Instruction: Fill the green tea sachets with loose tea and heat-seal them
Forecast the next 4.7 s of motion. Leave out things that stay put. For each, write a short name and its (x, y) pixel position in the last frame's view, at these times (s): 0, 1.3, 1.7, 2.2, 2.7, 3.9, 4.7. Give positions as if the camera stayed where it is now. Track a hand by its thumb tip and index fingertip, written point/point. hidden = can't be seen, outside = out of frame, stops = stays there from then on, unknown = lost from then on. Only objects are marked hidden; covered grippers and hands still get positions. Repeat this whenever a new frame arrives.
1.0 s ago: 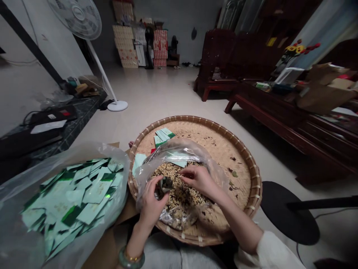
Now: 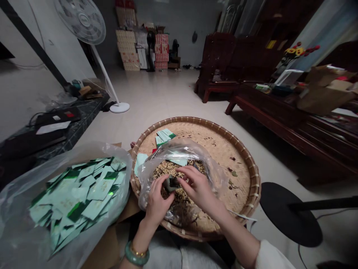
green tea sachet: (169, 187) (179, 185) (184, 189) (180, 198) (179, 200) (179, 204) (181, 204)
black handheld heat sealer: (198, 169) (198, 169) (198, 169) (198, 169) (198, 169) (195, 188) (201, 189)
left hand: (168, 190)/(168, 176) (172, 193)/(171, 186) (177, 200)/(177, 191) (181, 195)/(181, 190) (188, 200)/(184, 198) (188, 207)/(184, 202) (180, 190)/(179, 203)
right hand: (178, 179)/(172, 170) (189, 184)/(196, 195) (187, 182)/(193, 185) (185, 182)/(185, 182) (184, 184)/(183, 187) (191, 192)/(185, 189) (193, 193)/(189, 186)

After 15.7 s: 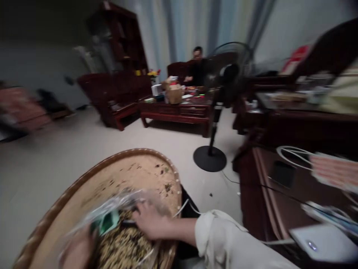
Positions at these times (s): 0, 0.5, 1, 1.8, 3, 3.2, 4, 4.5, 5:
green tea sachet: hidden hidden hidden outside (104, 263) (106, 261) outside outside outside
clear plastic bag of loose tea: (119, 239) (142, 200) (121, 253) (117, 249) stops
right hand: (144, 230)/(136, 219) (130, 209)/(133, 205) (137, 224)/(124, 216) (105, 267)/(92, 256) (110, 247)/(113, 246) (110, 252)/(114, 251) outside outside (140, 254)/(123, 239)

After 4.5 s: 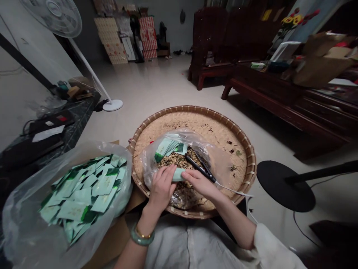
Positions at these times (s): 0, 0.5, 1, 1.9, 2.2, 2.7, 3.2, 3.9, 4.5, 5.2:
green tea sachet: (177, 175) (168, 178) (162, 183) (173, 170) (173, 171) (169, 173) (163, 177) (157, 183) (161, 180) (168, 177)
left hand: (173, 181)/(178, 166) (169, 183)/(166, 168) (164, 185)/(161, 171) (173, 175)/(172, 162) (174, 175)/(173, 161) (171, 176)/(167, 163) (166, 180)/(161, 167) (163, 183)/(158, 171) (165, 182)/(161, 169) (169, 180)/(166, 167)
right hand: (180, 173)/(177, 180) (194, 186)/(187, 167) (182, 188)/(175, 167) (183, 169)/(179, 164) (183, 169)/(177, 163) (183, 158)/(177, 153) unknown

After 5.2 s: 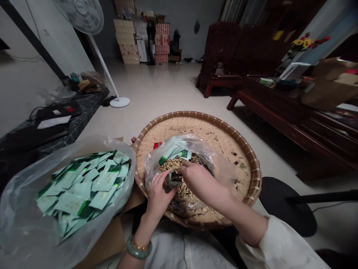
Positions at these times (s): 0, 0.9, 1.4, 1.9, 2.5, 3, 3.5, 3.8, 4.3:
green tea sachet: (172, 181) (173, 181) (172, 181) (171, 183) (172, 186) (179, 178) (181, 189) (179, 191) (177, 191)
left hand: (173, 185)/(171, 171) (174, 185)/(172, 171) (174, 186)/(172, 171) (174, 187)/(172, 172) (173, 191)/(174, 173) (181, 182)/(182, 178) (177, 178)/(175, 181) (177, 178)/(174, 177) (177, 189)/(182, 183)
right hand: (188, 177)/(181, 179) (180, 177)/(176, 173) (182, 184)/(176, 176) (176, 183)/(177, 182) (182, 184)/(171, 175) (182, 170)/(185, 165) (183, 178)/(183, 168) (179, 183)/(181, 182) (194, 198)/(188, 196)

